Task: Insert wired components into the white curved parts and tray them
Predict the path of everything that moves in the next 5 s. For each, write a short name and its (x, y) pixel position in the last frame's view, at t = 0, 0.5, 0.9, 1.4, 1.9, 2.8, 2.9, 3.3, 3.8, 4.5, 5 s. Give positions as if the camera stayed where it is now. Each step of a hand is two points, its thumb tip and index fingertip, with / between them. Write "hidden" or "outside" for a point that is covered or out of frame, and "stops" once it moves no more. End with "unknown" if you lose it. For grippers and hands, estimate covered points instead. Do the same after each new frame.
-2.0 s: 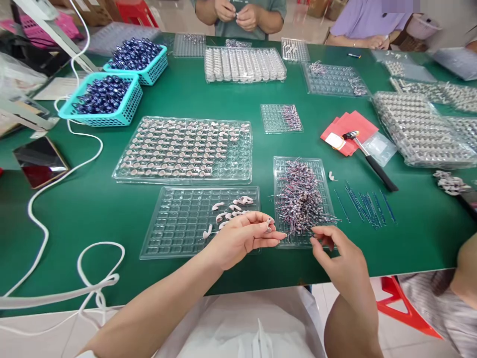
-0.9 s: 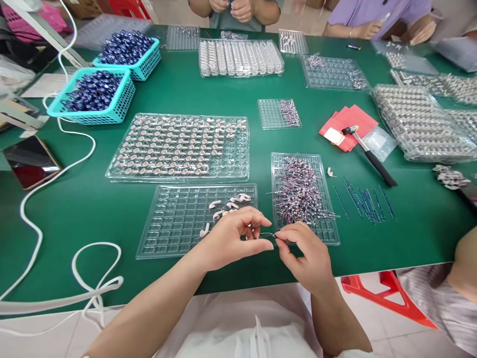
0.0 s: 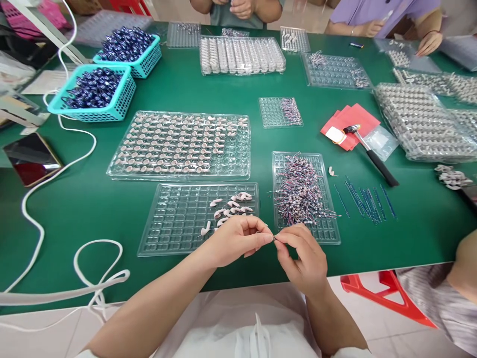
small component with thin wires: (274, 237) (274, 237) (275, 237) (279, 237) (285, 231) (283, 229) (283, 229) (282, 229) (281, 229) (278, 230) (277, 230)
left hand: (274, 236)/(269, 244) (275, 235)/(266, 242) (276, 235)/(266, 241) (273, 234)/(265, 240) (270, 229)/(275, 231) (270, 232)/(268, 217) (270, 231)/(268, 217) (270, 231)/(268, 216) (268, 230)/(270, 216) (267, 230)/(276, 219) (267, 231)/(276, 219)
right hand: (281, 244)/(276, 242) (281, 241)/(277, 242) (281, 240)/(279, 242) (288, 236)/(287, 244) (295, 233)/(293, 237) (290, 233)/(291, 238) (290, 233)/(291, 238) (290, 234)/(291, 238) (289, 233)/(289, 237) (283, 233)/(279, 235) (283, 232)/(278, 235)

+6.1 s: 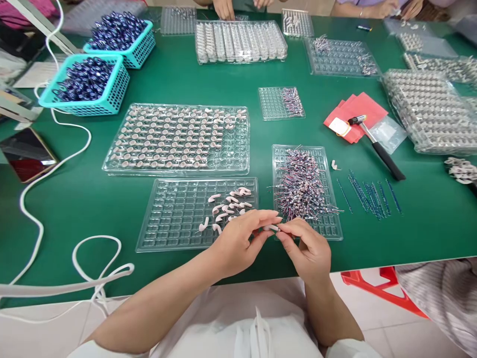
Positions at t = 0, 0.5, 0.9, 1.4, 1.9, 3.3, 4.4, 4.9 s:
white curved plastic part: (271, 228) (273, 230) (274, 231) (278, 230) (282, 227) (285, 229) (278, 235) (277, 234)
small component with thin wires: (277, 230) (278, 232) hidden hidden hidden (277, 230) (284, 236) hidden
left hand: (269, 232)/(279, 217) (269, 233)/(282, 222) (269, 233)/(284, 222) (275, 235)/(285, 219) (276, 232)/(278, 228) (270, 227)/(269, 236) (275, 237)/(281, 232) (274, 237)/(281, 234)
right hand: (281, 236)/(278, 229) (281, 237)/(279, 231) (282, 237)/(279, 233) (286, 232)/(286, 237) (289, 229)/(289, 236) (294, 228)/(293, 237) (284, 240)/(287, 237) (283, 240)/(284, 239)

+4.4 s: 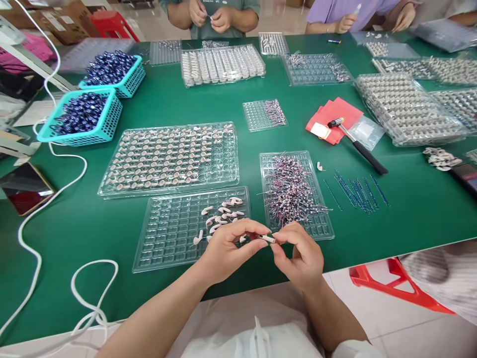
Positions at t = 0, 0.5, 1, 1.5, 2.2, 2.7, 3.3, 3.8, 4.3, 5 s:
white curved plastic part: (268, 239) (266, 238) (266, 239) (266, 239) (267, 241) (267, 241) (263, 233) (260, 227) (261, 228) (256, 225)
small component with thin wires: (274, 240) hidden hidden hidden hidden hidden (270, 232) (266, 225) (266, 225) (259, 221)
left hand: (264, 241)/(269, 236) (264, 241)/(270, 237) (261, 241)/(274, 237) (261, 240)/(274, 237) (262, 242)/(274, 239) (262, 242)/(274, 238) (263, 236)/(269, 231) (260, 231)/(265, 229) (261, 230)/(264, 230) (257, 224)/(263, 228)
right hand: (274, 244)/(275, 240) (274, 244)/(273, 242) (275, 245)/(270, 242) (274, 244)/(270, 244) (275, 246)/(272, 244) (275, 244)/(272, 242) (276, 241)/(272, 231) (277, 240)/(272, 232) (277, 240)/(272, 227) (278, 240)/(271, 227)

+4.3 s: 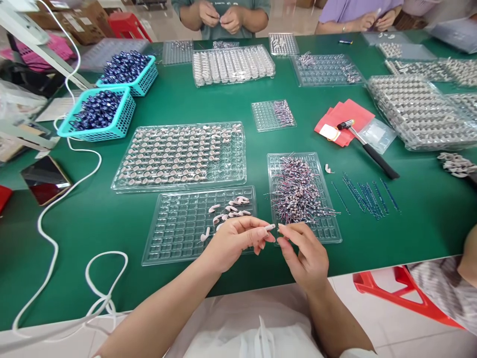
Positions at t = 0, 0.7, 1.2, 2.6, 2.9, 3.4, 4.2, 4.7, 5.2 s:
white curved plastic part: (269, 228) (264, 225) (221, 208) hidden hidden hidden hidden hidden hidden
small component with thin wires: hidden hidden hidden hidden (294, 214) (303, 221) (278, 240) (273, 235) (270, 236)
left hand: (269, 230)/(271, 230) (266, 224)/(271, 229) (223, 210)/(225, 209) (256, 217)/(261, 215) (257, 219)/(260, 217) (259, 221)/(262, 219) (276, 247)/(280, 237) (267, 234)/(271, 241) (269, 237)/(267, 244)
right hand: (283, 241)/(280, 227) (285, 241)/(279, 228) (288, 239)/(282, 229) (296, 216)/(290, 213) (297, 216)/(293, 216) (306, 222)/(304, 222) (286, 242)/(282, 242) (280, 239)/(272, 235) (279, 241)/(272, 239)

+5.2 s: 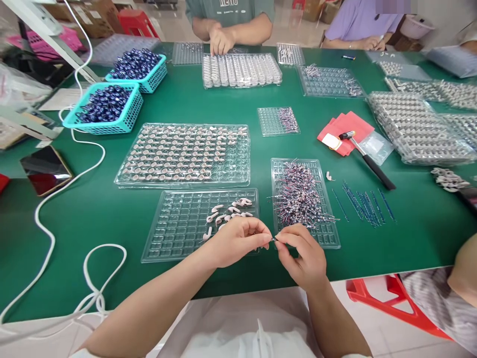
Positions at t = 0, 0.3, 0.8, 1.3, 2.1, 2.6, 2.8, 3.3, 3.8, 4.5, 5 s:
small component with thin wires: (274, 239) (275, 241) (278, 247) (286, 249) (283, 246) (286, 244) (291, 240) (290, 232) stops
white curved plastic part: hidden hidden hidden hidden (207, 174) (252, 208) (275, 223) stops
left hand: (273, 239)/(270, 246) (274, 241)/(269, 247) (279, 247)/(271, 251) (269, 242)/(263, 247) (204, 176)/(202, 181) (252, 206)/(252, 197) (272, 220)/(279, 216) (277, 227)/(273, 224) (278, 226)/(281, 223) (280, 232)/(282, 225) (277, 231)/(281, 224)
right hand: (281, 244)/(275, 241) (282, 245)/(277, 243) (286, 247)/(284, 248) (294, 250)/(292, 250) (292, 247)/(291, 249) (293, 248)/(292, 246) (296, 244)/(297, 240) (298, 238)/(296, 236) (301, 237)/(299, 235) (297, 234)/(295, 233) (297, 234)/(295, 233)

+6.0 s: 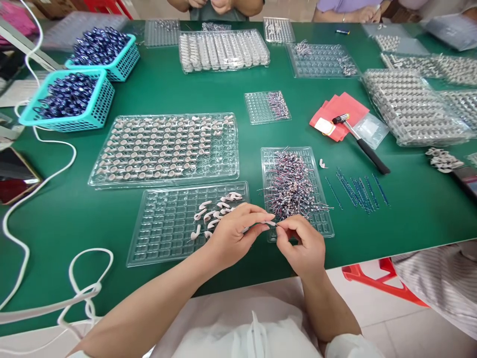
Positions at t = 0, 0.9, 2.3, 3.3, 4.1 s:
white curved plastic part: (269, 223) (270, 224) (272, 230) (274, 231) (274, 233)
left hand: (264, 224)/(276, 218) (268, 228)/(276, 220) (267, 233)/(281, 227) stops
right hand: (280, 228)/(278, 232) (280, 233)/(278, 227) (281, 235)/(278, 232) stops

